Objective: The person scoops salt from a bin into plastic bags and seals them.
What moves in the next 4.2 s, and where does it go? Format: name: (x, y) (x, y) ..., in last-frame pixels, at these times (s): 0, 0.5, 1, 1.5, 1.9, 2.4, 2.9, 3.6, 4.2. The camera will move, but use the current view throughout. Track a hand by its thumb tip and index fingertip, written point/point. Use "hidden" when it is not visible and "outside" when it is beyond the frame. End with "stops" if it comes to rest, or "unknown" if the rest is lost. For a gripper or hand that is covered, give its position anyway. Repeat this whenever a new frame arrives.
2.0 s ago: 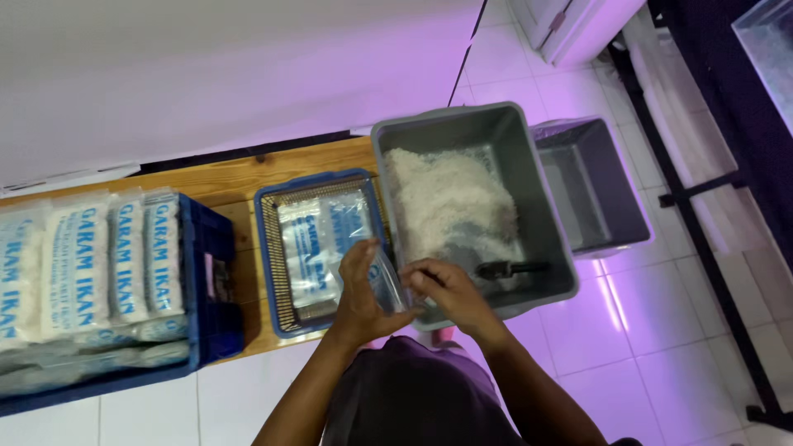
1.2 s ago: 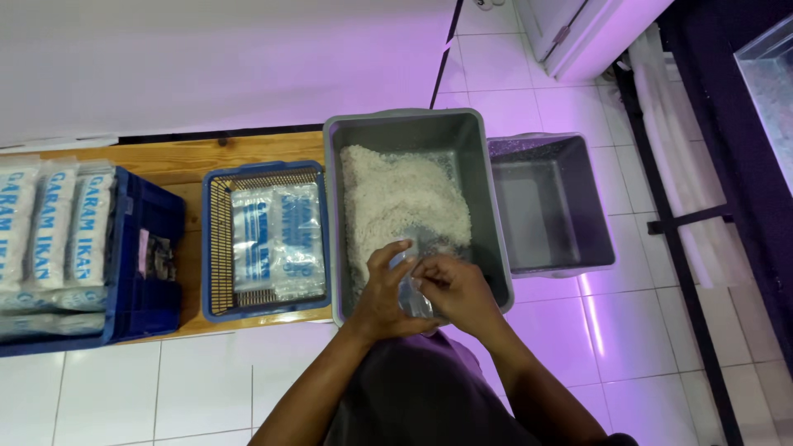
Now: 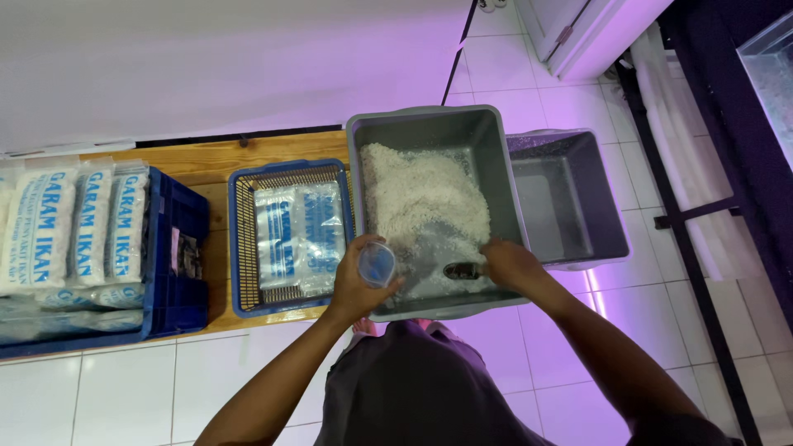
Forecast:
clear plastic salt bag with blue print: (378, 265) (374, 264) (369, 262) (386, 255) (407, 254) (397, 259) (395, 262) (396, 265) (396, 268)
small dark scoop: (471, 270) (462, 268) (403, 288) (423, 244) (445, 234) (459, 224) (490, 253) (453, 238) (417, 255)
left hand: (402, 281)/(376, 239) (399, 279)/(368, 237) (398, 273)/(362, 234) (409, 271)/(381, 232) (426, 272)/(403, 228) (417, 279)/(394, 232) (415, 278)/(388, 235) (415, 282)/(394, 246) (415, 283)/(395, 240)
right hand: (481, 270)/(484, 257) (478, 276)/(478, 270) (405, 288)/(413, 298) (437, 252)/(438, 248) (462, 244)/(468, 229) (491, 235)/(486, 225) (501, 266)/(500, 275) (471, 254)/(473, 243) (443, 259)/(435, 250)

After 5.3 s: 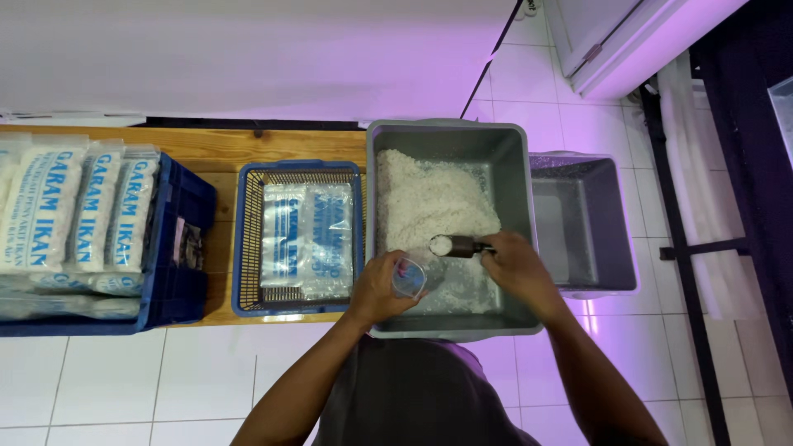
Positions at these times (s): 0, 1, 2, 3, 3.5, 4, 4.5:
small dark scoop: (460, 247) (448, 265) (432, 266) (432, 241) (453, 252) (447, 252) (422, 249)
right hand: (482, 257)/(481, 245) (460, 280)/(466, 277) (456, 271)/(455, 266) (444, 250)/(445, 243) (481, 261)/(482, 246) (470, 266)/(474, 254) (430, 259)/(438, 258)

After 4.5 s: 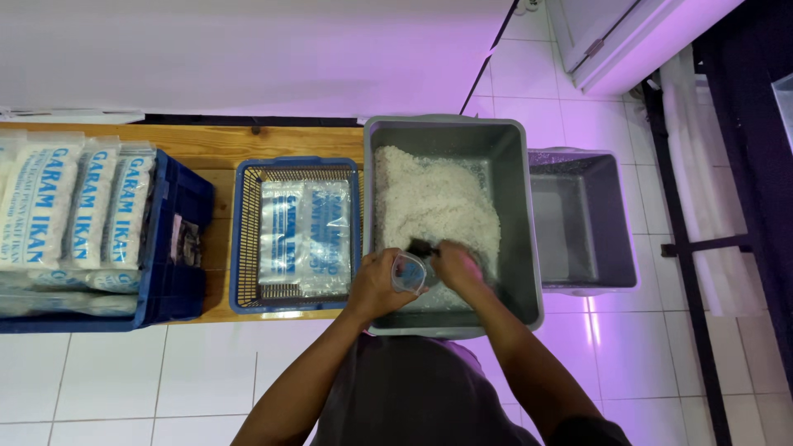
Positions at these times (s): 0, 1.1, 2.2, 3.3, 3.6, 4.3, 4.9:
small dark scoop: (423, 248) (429, 268) (451, 244) (435, 264) (415, 247) (436, 268) (481, 259)
right hand: (430, 258)/(438, 257) (460, 279)/(456, 269) (476, 253)/(473, 245) (441, 274)/(452, 273) (426, 255)/(430, 256) (458, 277)/(464, 273) (490, 266)/(501, 264)

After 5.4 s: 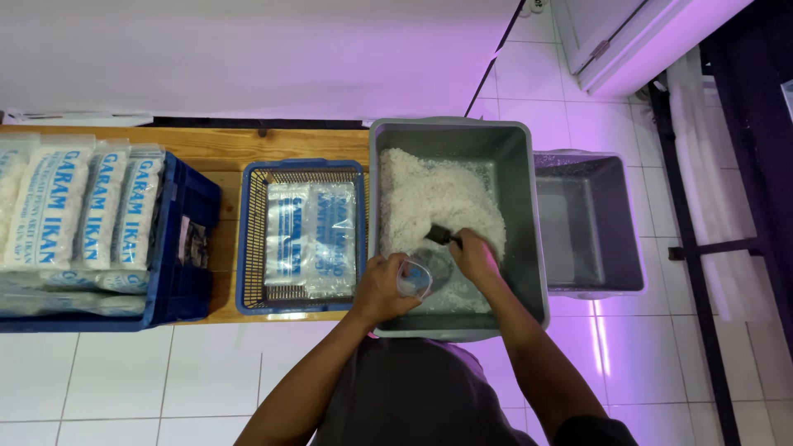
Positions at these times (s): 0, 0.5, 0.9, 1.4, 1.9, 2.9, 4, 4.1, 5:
small dark scoop: (441, 235) (464, 249) (431, 273) (473, 249) (435, 243) (460, 249) (457, 245) (455, 253) (485, 259)
left hand: (421, 295)/(409, 264) (424, 295)/(408, 262) (422, 297)/(408, 259) (426, 295)/(411, 262) (424, 295)/(410, 263) (424, 295)/(408, 259) (427, 292)/(409, 260) (426, 293)/(409, 260) (425, 297)/(408, 240)
right hand: (450, 244)/(456, 241) (489, 256)/(487, 249) (456, 279)/(457, 274) (484, 255)/(493, 252) (450, 248)/(452, 242) (483, 263)/(486, 252) (484, 255)/(483, 242) (483, 262)/(480, 245) (495, 268)/(506, 268)

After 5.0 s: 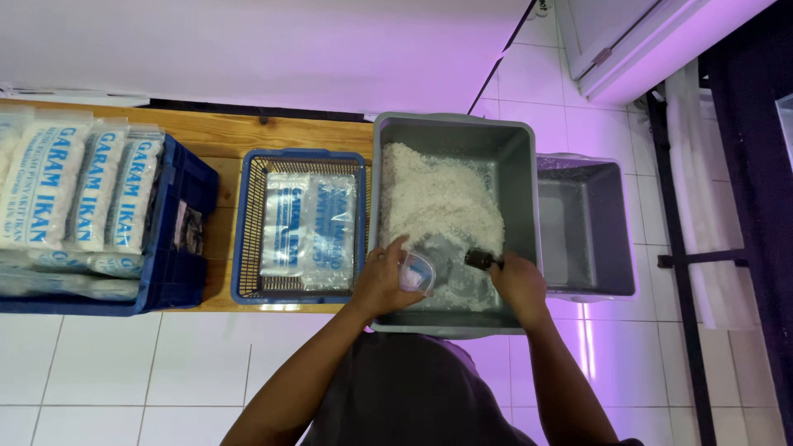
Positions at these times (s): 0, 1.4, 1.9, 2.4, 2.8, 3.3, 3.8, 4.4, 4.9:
clear plastic salt bag with blue print: (416, 273) (420, 274) (418, 275) (417, 275) (418, 276) (416, 276) (414, 280) (441, 274) (389, 220)
small dark scoop: (482, 259) (462, 257) (465, 241) (414, 243) (455, 240) (443, 268) (475, 268) (469, 285) (463, 301)
left hand: (421, 294)/(407, 236) (422, 298)/(414, 252) (422, 297)/(414, 253) (422, 296)/(413, 253) (422, 299)/(413, 254) (422, 296)/(411, 253) (420, 296)/(407, 261) (472, 291)/(453, 251) (424, 259)/(366, 210)
right hand: (491, 268)/(502, 269) (488, 269)/(490, 253) (482, 255)/(488, 247) (422, 248)/(426, 242) (479, 243)/(477, 236) (472, 279)/(466, 269) (490, 298)/(486, 289) (451, 254)/(437, 255) (435, 249)/(396, 240)

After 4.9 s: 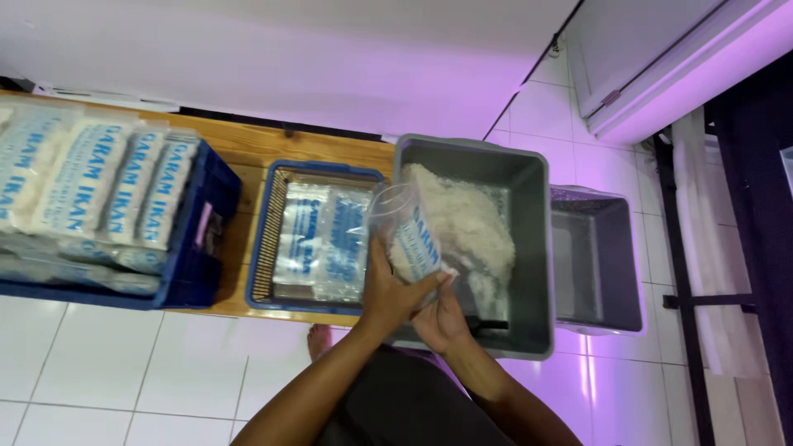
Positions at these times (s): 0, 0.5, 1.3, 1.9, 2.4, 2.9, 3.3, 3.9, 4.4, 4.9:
clear plastic salt bag with blue print: (409, 238) (315, 234) (290, 238) (229, 241) (98, 254) (70, 254) (16, 266) outside outside outside
left hand: (444, 278)/(389, 226) (330, 254)/(298, 214) (296, 251)/(280, 224) (239, 275)/(238, 248) (93, 287)/(101, 261) (43, 279)/(49, 260) (30, 289)/(36, 274) outside outside outside
right hand: (450, 270)/(411, 259) (359, 270)/(339, 262) (322, 259)/(312, 259) (205, 314)/(228, 270) (94, 325)/(109, 301) (87, 313)/(100, 304) outside/(15, 261) outside outside outside

